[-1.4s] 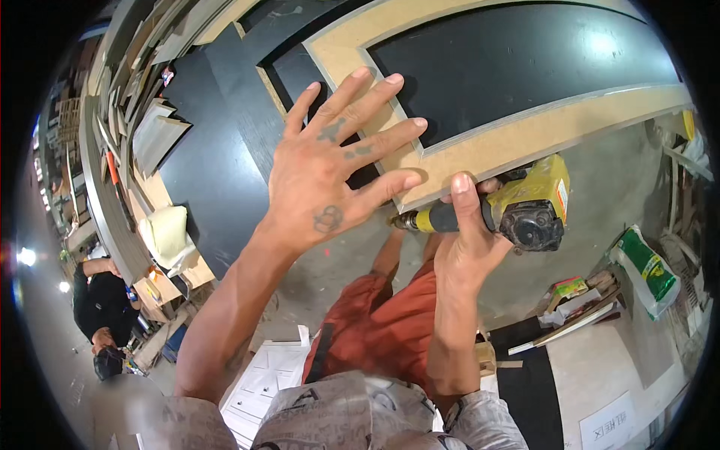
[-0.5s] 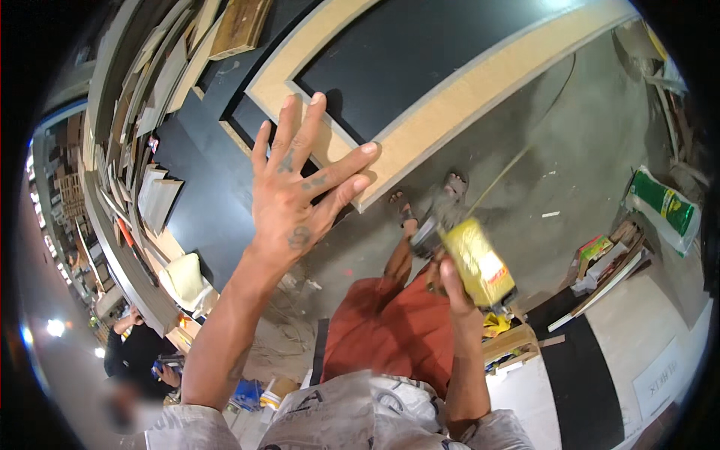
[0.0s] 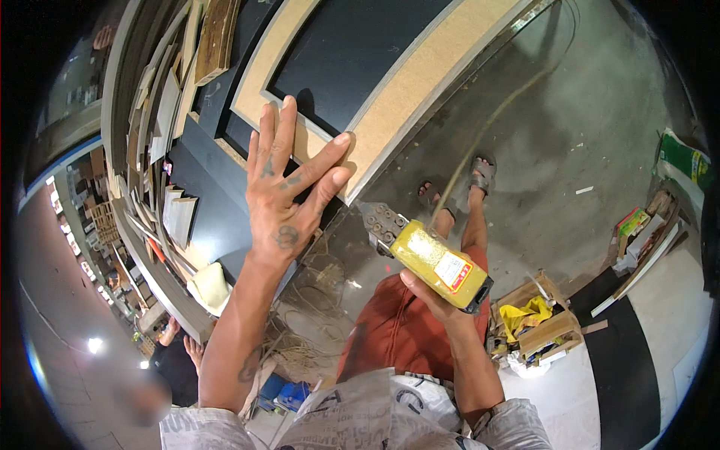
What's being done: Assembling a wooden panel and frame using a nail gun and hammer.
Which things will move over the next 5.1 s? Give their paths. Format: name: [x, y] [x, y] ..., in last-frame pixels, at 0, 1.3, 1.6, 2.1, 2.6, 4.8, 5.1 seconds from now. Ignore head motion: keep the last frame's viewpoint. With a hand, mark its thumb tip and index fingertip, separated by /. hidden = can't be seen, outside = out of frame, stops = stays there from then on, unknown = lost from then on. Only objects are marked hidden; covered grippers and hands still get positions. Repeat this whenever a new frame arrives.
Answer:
yellow pneumatic nail gun: [433, 261] [670, 263] hidden hidden hidden hidden hidden
brown rectangular wooden block: [217, 39] [217, 39] [217, 39] [217, 39] [217, 39] [236, 14] outside
left hand: [347, 177]/[344, 144] [373, 198]/[354, 148] [368, 203]/[333, 182] [366, 211]/[360, 207] [376, 195]/[374, 199] [173, 449]/[171, 434] [212, 261]/[214, 259]
right hand: [399, 274]/[411, 257] [635, 268]/[664, 230] unknown

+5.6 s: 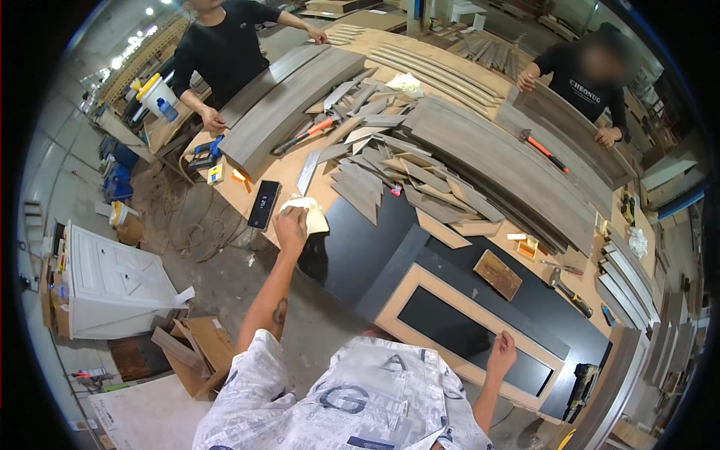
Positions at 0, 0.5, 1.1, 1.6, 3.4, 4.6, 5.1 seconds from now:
pale yellow glue bag: [306, 215] [342, 248] [449, 327] [505, 380] outside outside outside
left hand: [308, 213]/[303, 209] [320, 230]/[321, 228] [376, 302]/[384, 304] [390, 307]/[386, 308] [477, 384]/[476, 381] outside [241, 448]/[248, 447]
right hand: [499, 336]/[503, 331] [409, 261]/[367, 262] [475, 313]/[447, 301] [519, 388]/[509, 361] outside outside outside/[271, 444]

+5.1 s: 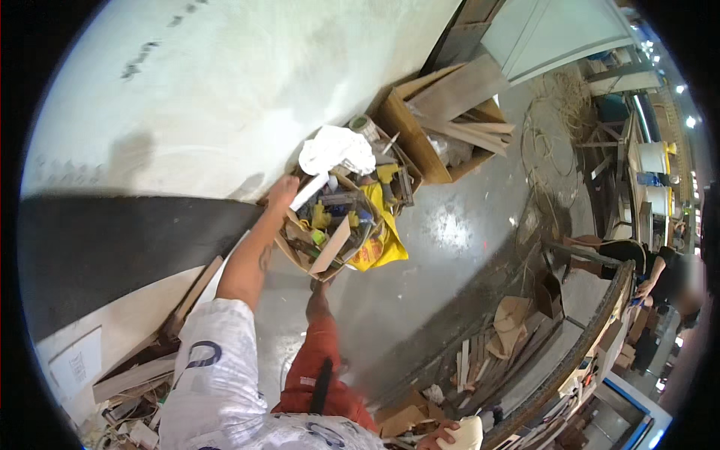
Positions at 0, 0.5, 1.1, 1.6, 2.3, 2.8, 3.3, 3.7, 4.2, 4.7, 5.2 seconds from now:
pale yellow glue bag: [464, 434] [473, 414] [467, 396] [520, 431] outside outside outside outside outside outside outside
white cloth rag: [336, 151] [337, 150] [349, 271] [444, 397] [512, 447] [505, 446] [519, 449] outside outside outside outside
left hand: [296, 178]/[294, 184] [296, 154]/[300, 152] [329, 274]/[354, 260] [443, 374]/[458, 359] outside [453, 449]/[483, 447] outside outside outside outside outside
right hand: [471, 429]/[462, 404] [483, 411]/[473, 387] [489, 405]/[472, 379] [539, 440]/[532, 407] outside/[536, 444] outside outside/[535, 447] outside outside outside outside

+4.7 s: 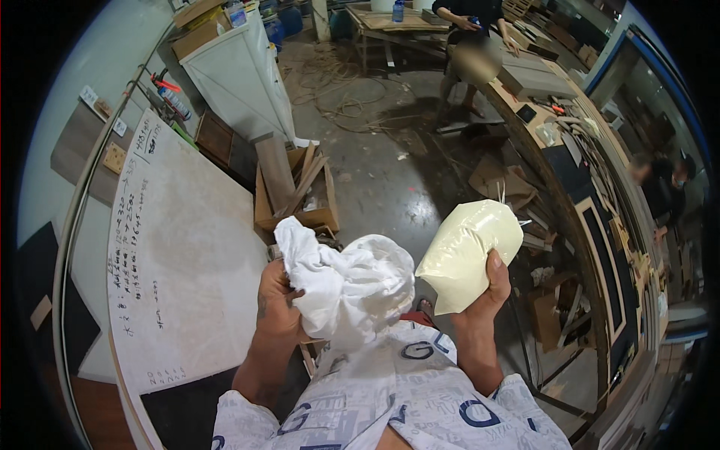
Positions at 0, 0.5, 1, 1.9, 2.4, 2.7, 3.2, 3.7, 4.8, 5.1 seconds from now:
pale yellow glue bag: [468, 252] [475, 253] [472, 250] [422, 251] [412, 239] [428, 247] [439, 253] [442, 252] [440, 256] [435, 262]
white cloth rag: [347, 283] [324, 276] [344, 261] [280, 262] [321, 288] [326, 290] [321, 308] [318, 315] [315, 322] [308, 328]
left hand: [294, 279]/[307, 259] [305, 291]/[313, 250] [325, 265]/[332, 240] [256, 206]/[285, 207] [334, 227]/[345, 228] [337, 293]/[331, 269] [331, 317]/[313, 279] [313, 313]/[296, 277] [297, 301]/[282, 268] [291, 295]/[277, 262]
right hand: [493, 256]/[467, 221] [491, 269]/[465, 218] [492, 266]/[472, 221] [438, 263]/[413, 222] [433, 241]/[403, 216] [442, 259]/[427, 220] [452, 275]/[456, 221] [439, 273]/[449, 219] [452, 267]/[444, 219] [453, 270]/[451, 222]

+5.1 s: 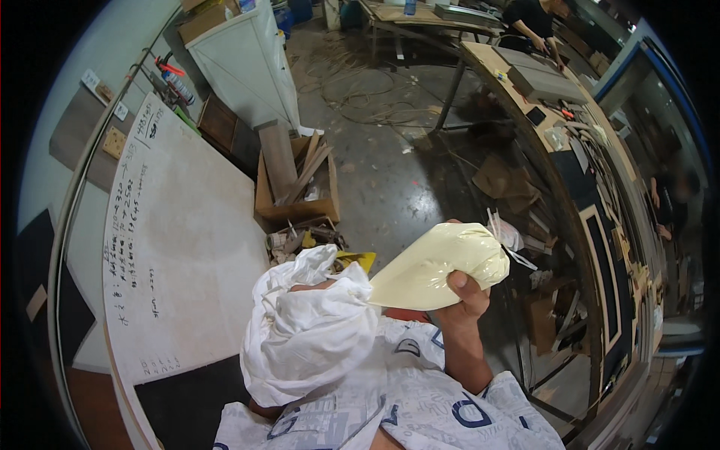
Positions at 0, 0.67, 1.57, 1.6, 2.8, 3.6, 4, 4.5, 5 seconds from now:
pale yellow glue bag: [441, 265] [496, 268] [573, 330] [577, 332] [598, 233] [595, 225] [599, 224] [606, 218] [610, 229]
white cloth rag: [308, 326] [272, 304] hidden hidden hidden hidden hidden hidden hidden
left hand: [292, 293]/[278, 257] [291, 289]/[281, 263] [368, 261]/[364, 266] [367, 259]/[365, 264] [575, 174]/[571, 174] stops
right hand: [460, 276]/[460, 225] [525, 286]/[509, 234] [586, 338]/[584, 313] [589, 337]/[588, 313] [600, 232]/[604, 233] [596, 223]/[601, 223] [598, 222]/[605, 222] [606, 215]/[612, 216] [610, 226]/[616, 228]

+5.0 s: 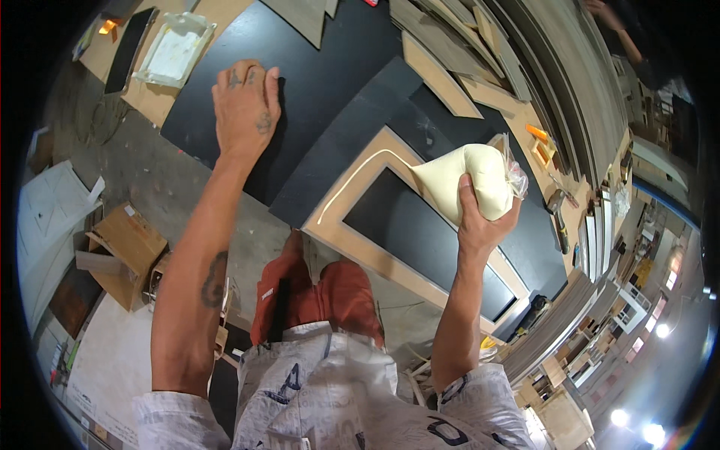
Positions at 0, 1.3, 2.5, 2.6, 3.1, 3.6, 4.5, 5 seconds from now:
pale yellow glue bag: [465, 182] hidden [536, 306] [536, 308] [532, 317] [516, 333] [498, 343] [490, 332]
left hand: [275, 71]/[264, 74] [240, 273]/[243, 276] [285, 280]/[281, 282] [284, 278]/[280, 281] [295, 272]/[288, 275] [296, 260]/[292, 267] [274, 263]/[270, 267] [241, 277]/[242, 281]

